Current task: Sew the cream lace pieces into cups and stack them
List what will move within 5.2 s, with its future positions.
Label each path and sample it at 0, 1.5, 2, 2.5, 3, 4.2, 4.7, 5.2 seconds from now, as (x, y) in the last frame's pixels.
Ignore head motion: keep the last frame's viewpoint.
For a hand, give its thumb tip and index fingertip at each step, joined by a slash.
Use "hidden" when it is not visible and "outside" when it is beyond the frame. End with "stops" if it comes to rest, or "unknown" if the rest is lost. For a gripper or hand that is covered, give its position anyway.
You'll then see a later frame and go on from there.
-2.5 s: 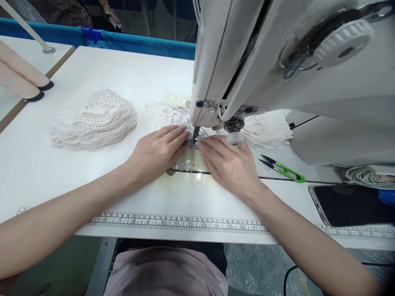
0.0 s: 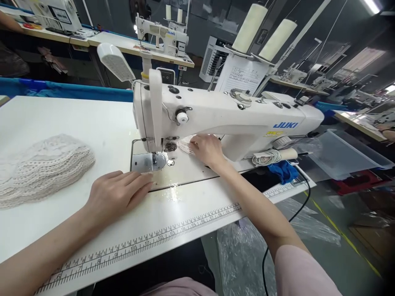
cream lace piece: (186, 145) (135, 204) (141, 196) (141, 197) (139, 195) (148, 194) (144, 197) (142, 196)
left hand: (150, 183)/(153, 178) (149, 179)/(146, 184) (136, 178)/(145, 175) (138, 179)/(147, 176) (143, 173)/(145, 171) (145, 176)/(147, 170) (142, 176)/(144, 174) (140, 175)/(145, 175)
right hand: (194, 142)/(192, 147) (149, 184)/(154, 182) (155, 177)/(153, 174) (156, 177)/(152, 175) (146, 204)/(141, 205) (211, 286)/outside (157, 188)/(154, 175) (155, 176)/(151, 173)

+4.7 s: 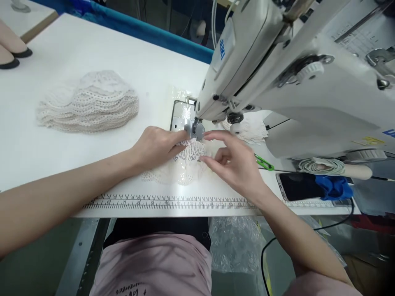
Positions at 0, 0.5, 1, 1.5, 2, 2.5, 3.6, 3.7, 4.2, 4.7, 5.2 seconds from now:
cream lace piece: (182, 163) (183, 161) (184, 162) (186, 162) (188, 165) (188, 175) (195, 160) (195, 160) (196, 155) (196, 154) (198, 150)
left hand: (186, 141)/(185, 140) (184, 140)/(188, 141) (188, 141)/(191, 141) (192, 147)/(191, 146) (188, 150)/(199, 148) (189, 155)/(186, 155) (196, 154)/(201, 144) (195, 154)/(200, 143) (196, 151)/(199, 140) (196, 150)/(200, 140) (196, 148)/(198, 138)
right hand: (204, 159)/(205, 145) (200, 146)/(197, 142) (202, 148)/(197, 143) (203, 146)/(198, 144) (200, 162)/(202, 166) (198, 149)/(199, 154) (209, 146)/(198, 137) (206, 148)/(198, 137) (209, 143)/(201, 137) (211, 143)/(202, 134) (211, 141)/(203, 131)

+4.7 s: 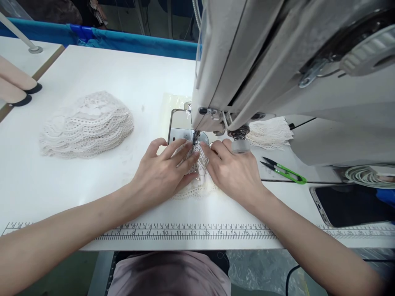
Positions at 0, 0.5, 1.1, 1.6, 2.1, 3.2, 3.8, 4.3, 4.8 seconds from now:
cream lace piece: (197, 170) (199, 166) (196, 161) (199, 160) (201, 151) (196, 154) (197, 147) (197, 145) (193, 147)
left hand: (196, 167)/(200, 154) (196, 164)/(199, 151) (187, 192)/(180, 185) (190, 166)/(187, 159) (196, 159)/(181, 169) (188, 170)/(200, 160) (188, 157)/(200, 150) (197, 145)/(195, 157) (197, 152)/(193, 149)
right hand: (215, 156)/(204, 145) (214, 154)/(206, 141) (210, 187)/(207, 180) (206, 173)/(206, 171) (217, 152)/(212, 161) (213, 167)/(204, 170) (215, 155)/(203, 155) (203, 148)/(202, 149) (206, 147)/(199, 146)

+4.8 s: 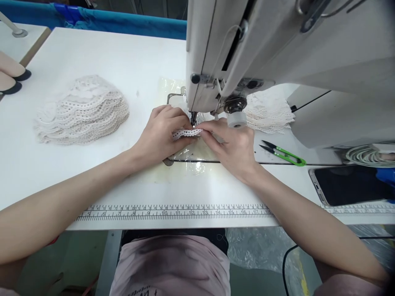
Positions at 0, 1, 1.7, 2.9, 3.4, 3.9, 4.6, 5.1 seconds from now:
cream lace piece: (190, 130) (196, 129) (192, 132) (188, 121) (182, 110) (180, 105) (184, 149) (191, 147)
left hand: (194, 135)/(191, 132) (188, 145)/(195, 146) (188, 157)/(198, 144) (188, 152)/(196, 142) (190, 148)/(195, 136) (191, 146)/(194, 134) (177, 133)/(186, 128) (192, 159)/(195, 137)
right hand: (203, 128)/(196, 129) (201, 140)/(196, 142) (204, 146)/(197, 148) (200, 143)/(196, 137) (200, 141)/(196, 130) (200, 138)/(197, 125) (205, 142)/(192, 139) (205, 139)/(200, 134)

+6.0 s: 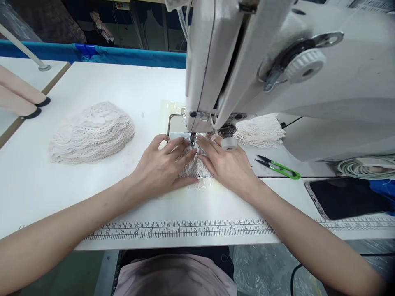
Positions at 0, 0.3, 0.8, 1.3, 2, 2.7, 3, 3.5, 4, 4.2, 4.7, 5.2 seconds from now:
cream lace piece: (195, 164) (194, 164) (194, 159) (195, 160) (193, 153) (192, 150) (191, 144) (187, 134) (186, 134) (184, 130) (179, 123) (170, 184)
left hand: (199, 176)/(197, 150) (194, 184)/(195, 156) (188, 170)/(192, 160) (186, 171)/(193, 161) (185, 163)/(193, 153) (186, 160)/(194, 154) (189, 168)/(192, 158) (190, 163)/(192, 150) (189, 163)/(190, 151) (188, 159)/(192, 147) (185, 154)/(188, 137) (180, 161)/(179, 152)
right hand: (200, 154)/(199, 141) (203, 158)/(197, 150) (205, 164)/(193, 162) (212, 168)/(196, 168) (209, 161)/(195, 160) (202, 159)/(194, 157) (202, 161)/(195, 159) (205, 156)/(195, 151) (208, 155)/(195, 151) (206, 153)/(194, 149) (215, 147)/(205, 140) (213, 149)/(205, 148)

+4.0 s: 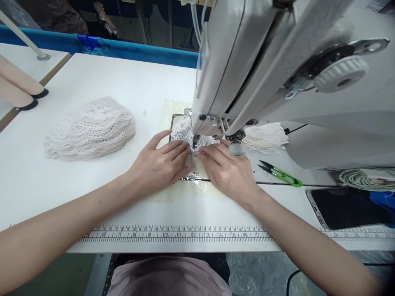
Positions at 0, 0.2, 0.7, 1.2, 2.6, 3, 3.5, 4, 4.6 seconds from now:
cream lace piece: (189, 136) (188, 131) (183, 124) (170, 186) (183, 175) (184, 169) (186, 176) (188, 178) (187, 186)
left hand: (191, 166)/(193, 153) (190, 161)/(195, 150) (188, 156)/(192, 139) (182, 163)/(182, 154) (186, 173)/(186, 175) (184, 165)/(184, 166) (183, 170)/(190, 171) (188, 180)/(194, 171) (191, 184)/(200, 173)
right hand: (211, 158)/(197, 154) (210, 156)/(197, 151) (218, 150)/(209, 142) (217, 153)/(208, 151) (195, 176)/(195, 167) (205, 169)/(198, 167) (207, 173)/(199, 172) (206, 175)/(200, 176) (208, 182)/(197, 189)

